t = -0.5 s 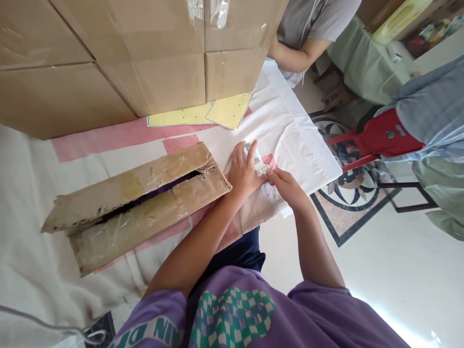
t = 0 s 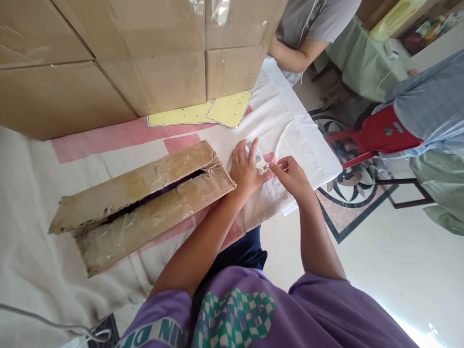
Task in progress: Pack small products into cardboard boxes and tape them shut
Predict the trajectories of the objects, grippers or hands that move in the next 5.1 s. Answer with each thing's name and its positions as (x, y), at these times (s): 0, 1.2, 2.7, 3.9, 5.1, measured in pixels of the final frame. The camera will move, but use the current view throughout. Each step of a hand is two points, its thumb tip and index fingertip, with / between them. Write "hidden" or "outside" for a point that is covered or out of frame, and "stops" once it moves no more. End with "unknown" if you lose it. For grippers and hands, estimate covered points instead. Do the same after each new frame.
worn plain cardboard box: (145, 206) (145, 206) (145, 206) (145, 206) (163, 200)
left hand: (268, 168)/(256, 140) (267, 166)/(258, 140) (272, 167)/(257, 139) (285, 179)/(284, 161) (101, 214)/(99, 226)
right hand: (269, 165)/(277, 169) (261, 168)/(269, 166) (271, 169)/(268, 174) (285, 188)/(280, 191) (177, 206)/(155, 183)

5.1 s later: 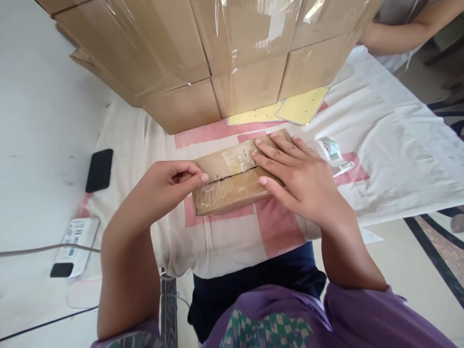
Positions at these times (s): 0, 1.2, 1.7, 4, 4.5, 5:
worn plain cardboard box: (243, 176) hidden (378, 55) stops
cardboard box with black print: hidden hidden hidden (113, 70) (95, 63) hidden
pink and white packet: hidden hidden hidden (163, 107) (147, 102) (104, 147)
left hand: (208, 174)/(203, 185) (159, 177)/(158, 169) (192, 171)/(188, 168) (150, 101)/(111, 88) (135, 94)/(94, 89) unknown

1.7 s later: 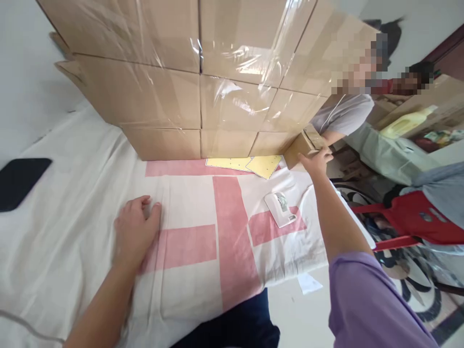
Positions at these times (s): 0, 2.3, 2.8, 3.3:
cardboard box with black print: hidden (99, 90) (81, 79) hidden
pink and white packet: hidden (142, 134) (126, 125) (52, 165)
left hand: (157, 204)/(151, 200) (130, 125)/(87, 102) (115, 115)/(62, 97) unknown
right hand: (298, 154)/(325, 149) (114, 104)/(132, 111) (111, 106)/(132, 97) (24, 169)/(29, 142)

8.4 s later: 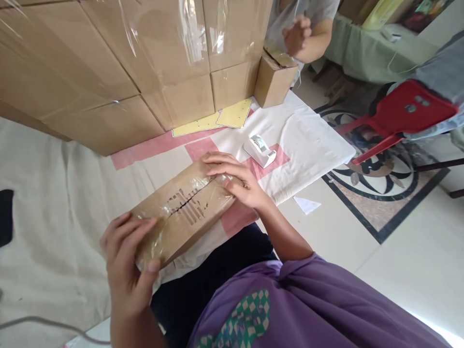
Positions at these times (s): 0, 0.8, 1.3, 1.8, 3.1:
cardboard box with black print: (181, 211) (161, 193) (161, 193) (161, 193) (166, 191)
left hand: (160, 253)/(154, 220) (184, 242)/(177, 223) (274, 160)/(262, 130) (275, 160)/(260, 133) (128, 232)/(132, 235)
right hand: (221, 182)/(206, 179) (262, 150)/(256, 143) (265, 147)/(270, 149) unknown

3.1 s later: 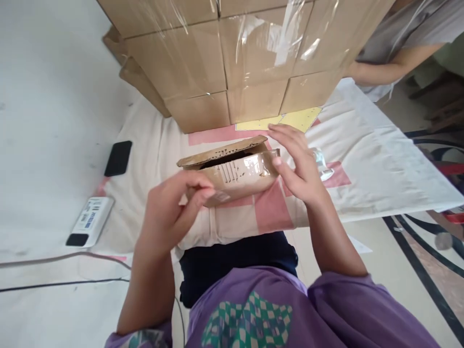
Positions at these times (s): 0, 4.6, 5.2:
cardboard box with black print: (232, 172) hidden (362, 94)

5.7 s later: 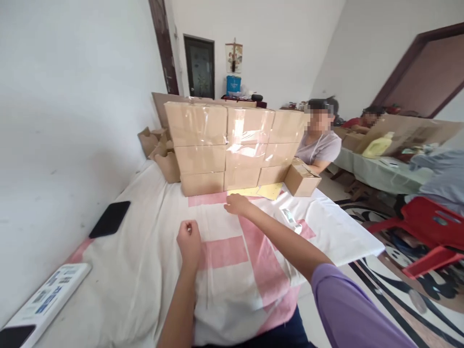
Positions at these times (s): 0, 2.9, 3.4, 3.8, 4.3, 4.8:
cardboard box with notched flaps: (167, 163) (121, 145) (158, 204) (232, 205) (229, 208) (234, 210)
white Super Meal pouch: hidden (154, 152) (187, 226) (244, 233) (246, 237) (258, 159)
left hand: (195, 222)/(196, 226) (146, 161)/(107, 160) (163, 244)/(125, 220) (208, 225)/(200, 203) (209, 233)/(203, 213) (213, 234)/(205, 205)
right hand: (226, 207)/(227, 205) (149, 161)/(146, 156) (180, 258)/(167, 245) (251, 252)/(240, 238) (257, 230)/(252, 235) (275, 164)/(282, 163)

